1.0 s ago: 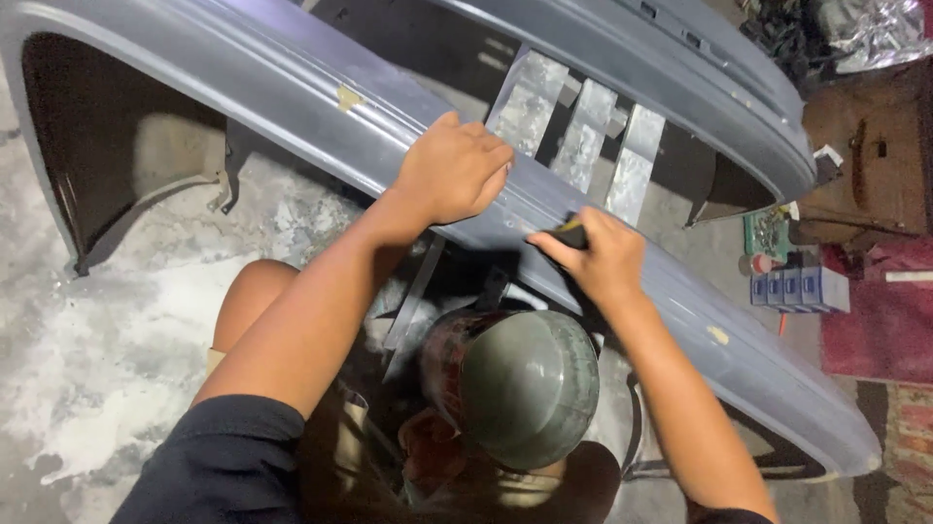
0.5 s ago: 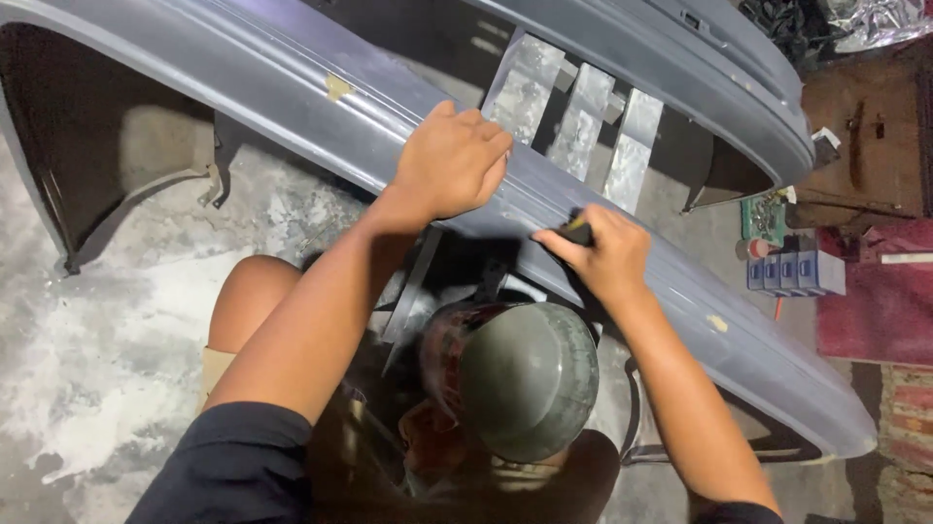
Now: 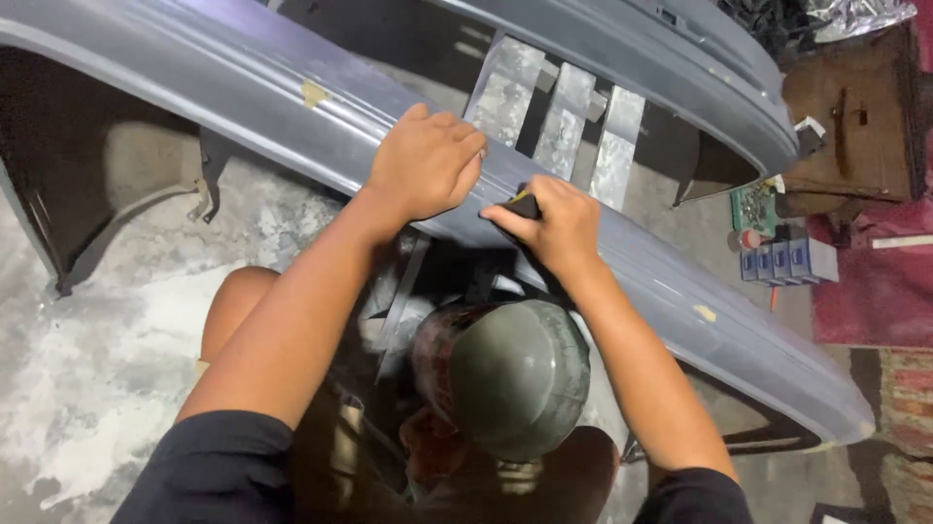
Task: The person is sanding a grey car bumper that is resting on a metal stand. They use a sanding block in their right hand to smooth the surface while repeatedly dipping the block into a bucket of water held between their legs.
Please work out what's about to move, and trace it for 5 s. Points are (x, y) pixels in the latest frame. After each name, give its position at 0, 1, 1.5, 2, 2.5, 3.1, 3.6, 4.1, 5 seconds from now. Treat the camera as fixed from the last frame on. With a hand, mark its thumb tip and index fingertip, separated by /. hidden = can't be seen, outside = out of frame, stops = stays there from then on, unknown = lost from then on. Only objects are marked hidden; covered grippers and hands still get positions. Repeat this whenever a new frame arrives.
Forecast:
black and yellow sanding block with sandpaper: (523, 205) (554, 207) (512, 198) (548, 220) (544, 212) (534, 215) (553, 224) (508, 204) (535, 213)
right hand: (489, 213)/(533, 209) (504, 218)/(547, 214) (477, 204)/(523, 200) (500, 224)/(553, 224) (497, 220)/(555, 223) (489, 218)/(545, 221) (504, 224)/(566, 228) (472, 211)/(528, 209) (487, 220)/(545, 216)

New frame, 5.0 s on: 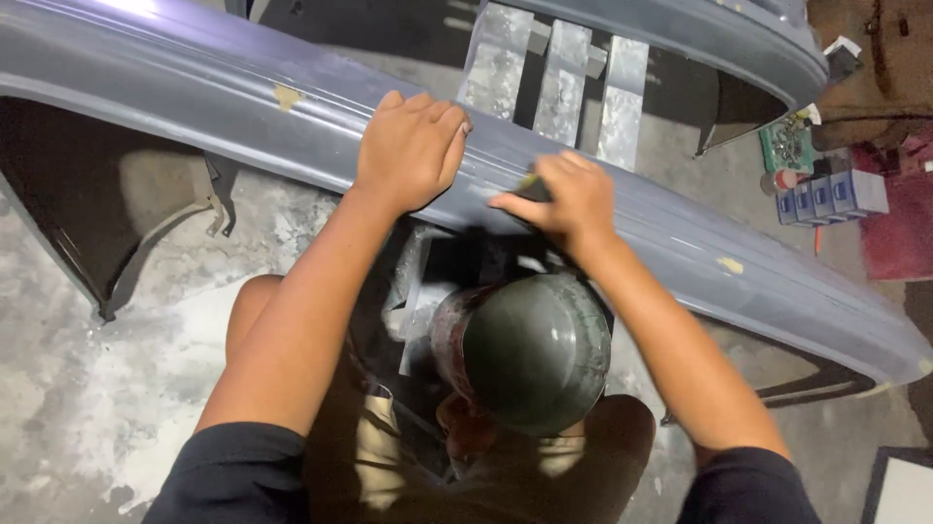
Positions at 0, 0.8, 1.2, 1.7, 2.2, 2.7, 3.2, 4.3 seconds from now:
black and yellow sanding block with sandpaper: (535, 188) (551, 194) (559, 193) (519, 180) (495, 176) (602, 177) (611, 184) (610, 187)
left hand: (458, 129)/(455, 134) (461, 127)/(457, 131) (464, 128)/(458, 133) (464, 124)/(454, 132) (463, 129)/(456, 132) (521, 210)/(456, 134) (498, 195)/(463, 130) (486, 207)/(480, 132)
right hand: (487, 202)/(546, 190) (500, 205)/(555, 190) (506, 201)/(564, 194) (480, 195)/(538, 184) (460, 196)/(514, 176) (594, 141)/(613, 171) (602, 146)/(616, 172) (602, 148)/(619, 176)

